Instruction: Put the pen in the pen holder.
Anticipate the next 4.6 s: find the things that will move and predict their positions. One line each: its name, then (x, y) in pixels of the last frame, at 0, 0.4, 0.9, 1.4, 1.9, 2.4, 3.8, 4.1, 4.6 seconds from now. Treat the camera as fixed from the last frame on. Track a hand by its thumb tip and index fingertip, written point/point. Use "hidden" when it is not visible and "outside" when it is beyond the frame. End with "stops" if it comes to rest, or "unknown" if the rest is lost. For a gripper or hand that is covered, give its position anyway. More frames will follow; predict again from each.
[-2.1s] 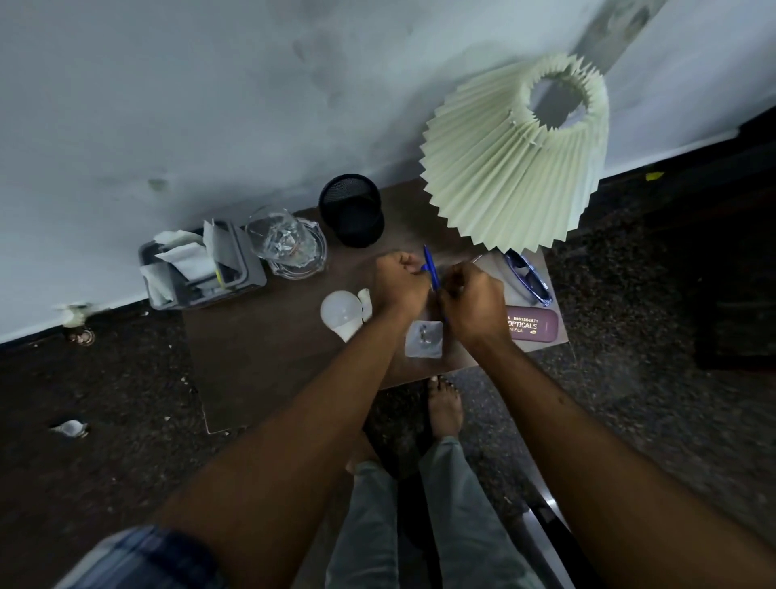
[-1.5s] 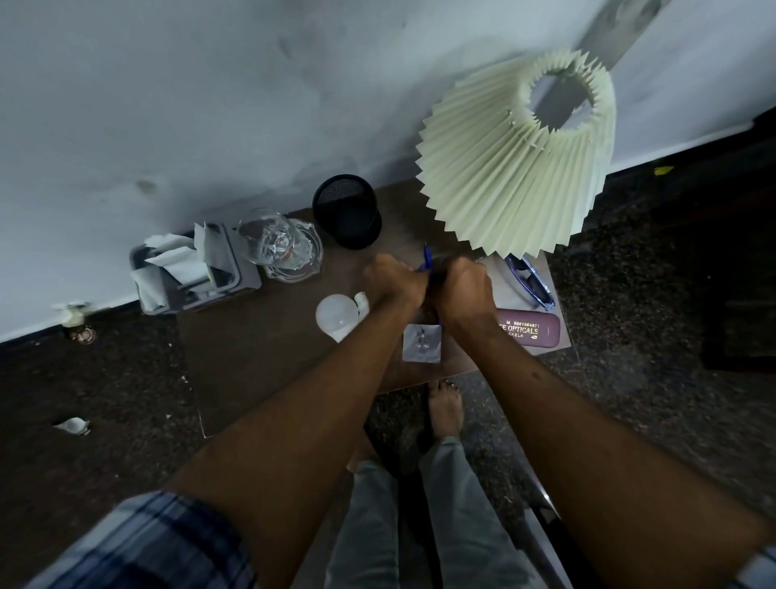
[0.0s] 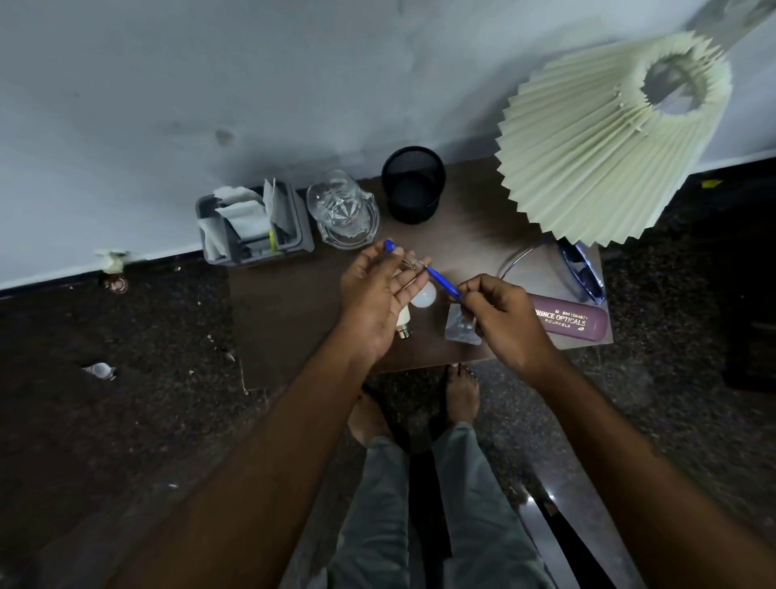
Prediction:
blue pen: (434, 276) (426, 279) (434, 302) (440, 316) (442, 301) (433, 232) (427, 173) (419, 171) (419, 171)
left hand: (405, 254)/(399, 248) (403, 262)/(398, 252) (418, 281)/(400, 266) (432, 293)/(416, 280) (430, 278)/(416, 263) (407, 199)/(410, 183) (418, 194)/(419, 168) (412, 194)/(407, 164) (414, 209)/(415, 185)
right hand: (468, 296)/(455, 306) (445, 288)/(434, 296) (423, 255)/(413, 298) (406, 259)/(435, 311) (423, 237)/(411, 287) (425, 214)/(412, 210) (431, 186)/(436, 187) (427, 190)/(430, 187) (427, 197)/(431, 184)

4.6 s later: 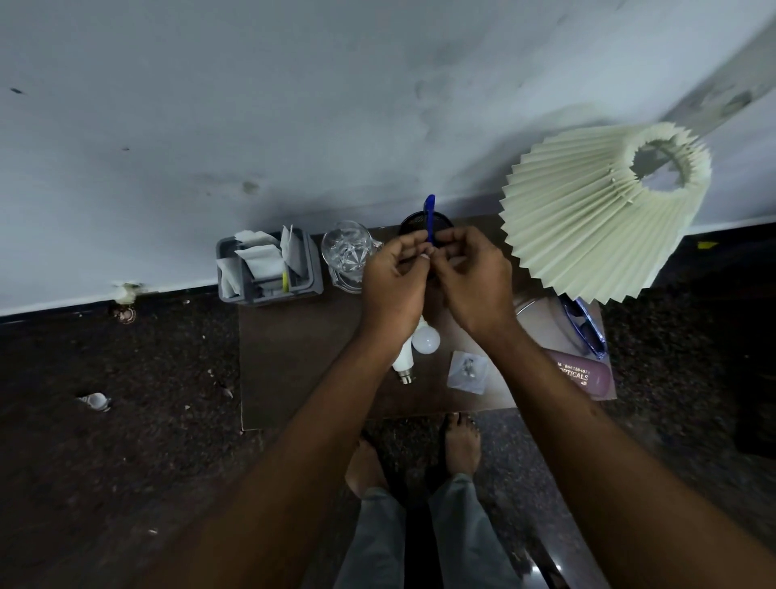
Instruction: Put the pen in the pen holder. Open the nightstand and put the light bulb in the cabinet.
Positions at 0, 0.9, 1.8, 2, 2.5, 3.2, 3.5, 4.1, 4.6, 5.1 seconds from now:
left cabinet door: hidden hidden (338, 402) (340, 396) (347, 425) (320, 478) (295, 468) (276, 478) (286, 497) (274, 480)
right cabinet door: hidden hidden (512, 382) (507, 379) (508, 388) (529, 441) (561, 422) (578, 414) (592, 417) (590, 433)
left hand: (421, 261)/(423, 238) (451, 437)/(457, 425) (398, 411)/(405, 418) (395, 410)/(405, 412) (399, 460)/(412, 463) (356, 555)/(363, 581) (307, 582)/(309, 565) outside/(259, 583) (329, 573)/(308, 547) (394, 507)/(396, 500)
right hand: (434, 250)/(438, 238) (462, 426)/(459, 424) (442, 405)/(439, 418) (440, 405)/(437, 425) (446, 443)/(438, 445) (508, 546)/(516, 562) (551, 554)/(558, 528) (585, 545)/(588, 514) (584, 533)/(594, 505) (454, 486)/(459, 481)

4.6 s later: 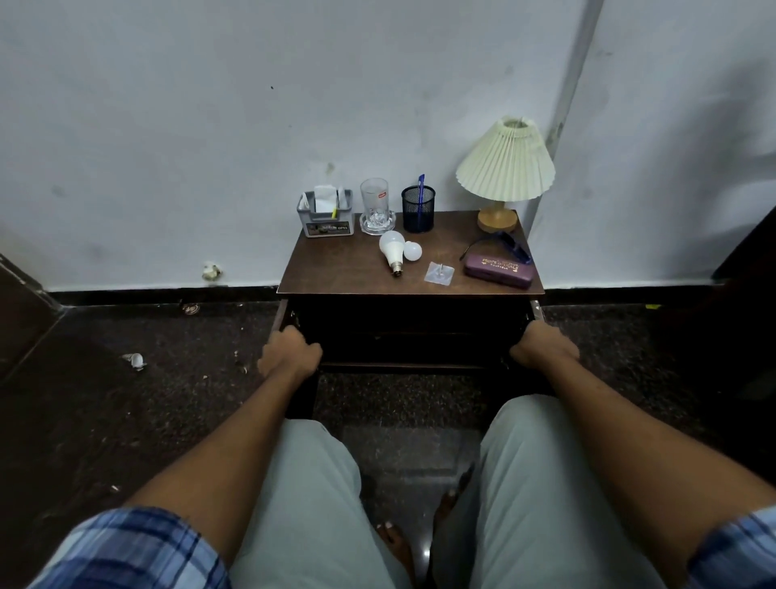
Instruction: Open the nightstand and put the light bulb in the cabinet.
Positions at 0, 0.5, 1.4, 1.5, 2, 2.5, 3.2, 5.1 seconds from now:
left cabinet door: (286, 364) (285, 334) stops
large white light bulb: (393, 250) (393, 250) (393, 248) (393, 248) (382, 257) (371, 275) (361, 331) hidden
left hand: (316, 347)/(304, 342) (374, 322)/(376, 318) (394, 250)/(379, 239) (393, 251)/(382, 240) (378, 254)/(366, 249) (360, 270)/(350, 271) (349, 329)/(345, 328) (333, 321)/(334, 318)
right hand: (517, 349)/(528, 342) (419, 303)/(423, 302) (395, 273)/(403, 269) (397, 271)/(404, 268) (399, 276)/(401, 267) (397, 286)/(397, 277) (383, 336)/(387, 330) unknown

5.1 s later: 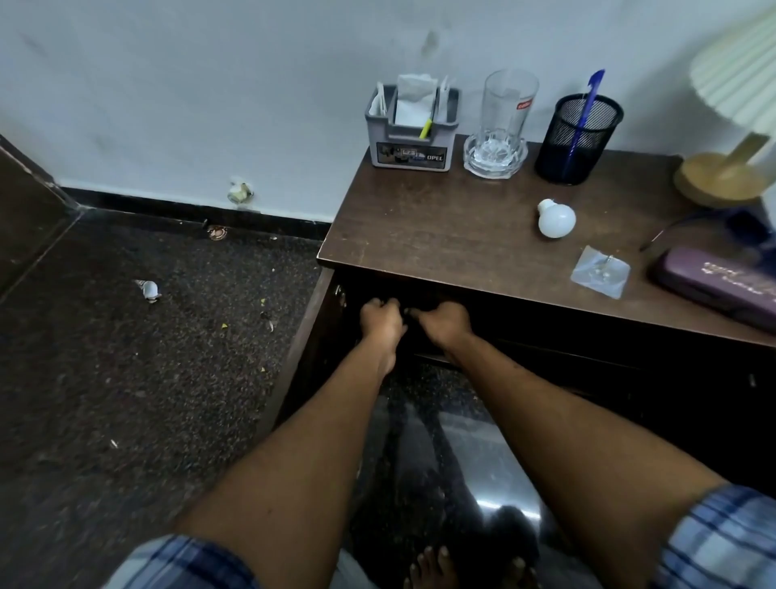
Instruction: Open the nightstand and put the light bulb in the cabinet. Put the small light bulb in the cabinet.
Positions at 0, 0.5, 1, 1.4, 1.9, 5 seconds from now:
small white light bulb: (555, 219) (555, 219) (555, 219) (551, 217) (503, 250) hidden
left hand: (395, 306)/(398, 304) (447, 312)/(465, 312) (505, 275)/(512, 261) (523, 246)/(512, 235) (493, 244)/(497, 235) (446, 305)/(449, 302)

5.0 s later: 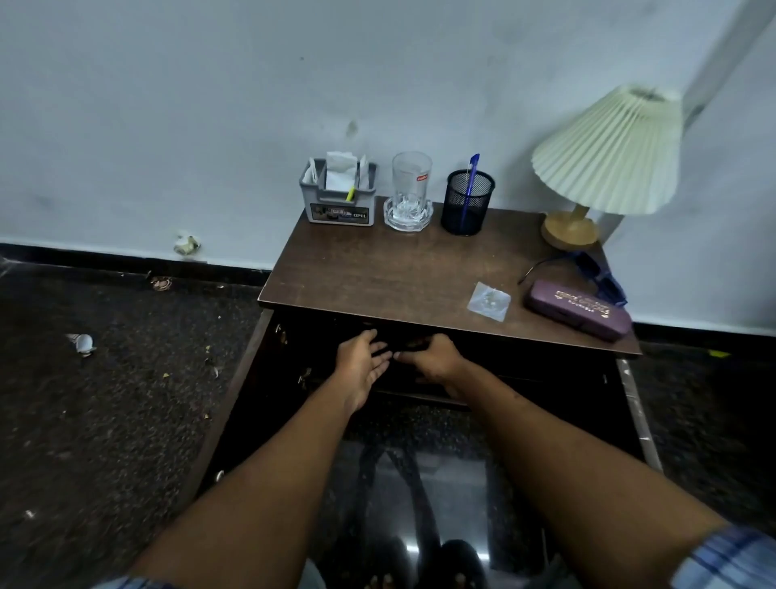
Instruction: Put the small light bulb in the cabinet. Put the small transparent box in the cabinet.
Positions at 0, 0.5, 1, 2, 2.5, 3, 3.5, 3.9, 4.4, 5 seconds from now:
small transparent square box: (489, 301) (489, 301) (489, 301) (491, 302) (487, 313) (458, 371) (444, 381) (439, 358) hidden hidden
left hand: (373, 335)/(378, 334) (412, 354)/(423, 351) (451, 347)/(465, 341) (474, 293)/(477, 291) (470, 301)/(477, 312) (441, 362)/(450, 369) (418, 380)/(429, 378) (421, 359)/(427, 358) (410, 350)/(414, 341) (411, 353)/(407, 348)

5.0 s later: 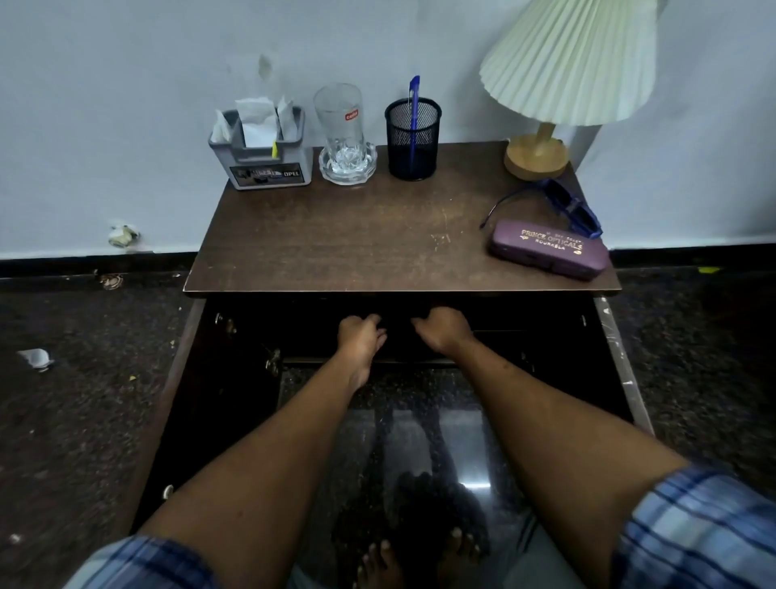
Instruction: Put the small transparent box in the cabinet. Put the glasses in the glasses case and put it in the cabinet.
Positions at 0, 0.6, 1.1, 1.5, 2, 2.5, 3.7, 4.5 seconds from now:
blue sunglasses: (570, 208) (570, 208) (570, 208) (561, 198) (560, 195) (472, 199) (387, 314) (351, 300)
left hand: (376, 322)/(373, 316) (418, 365)/(426, 350) (493, 301)/(502, 289) (481, 269)/(500, 259) (463, 270)/(479, 259) (384, 272)/(383, 253) (362, 326)/(360, 310) (372, 323)/(374, 314)
right hand: (414, 316)/(423, 321) (446, 344)/(437, 343) (525, 270)/(524, 268) (569, 217)/(581, 201) (575, 213)/(583, 204) (481, 222)/(492, 205) (399, 327)/(408, 313) (404, 291)/(399, 308)

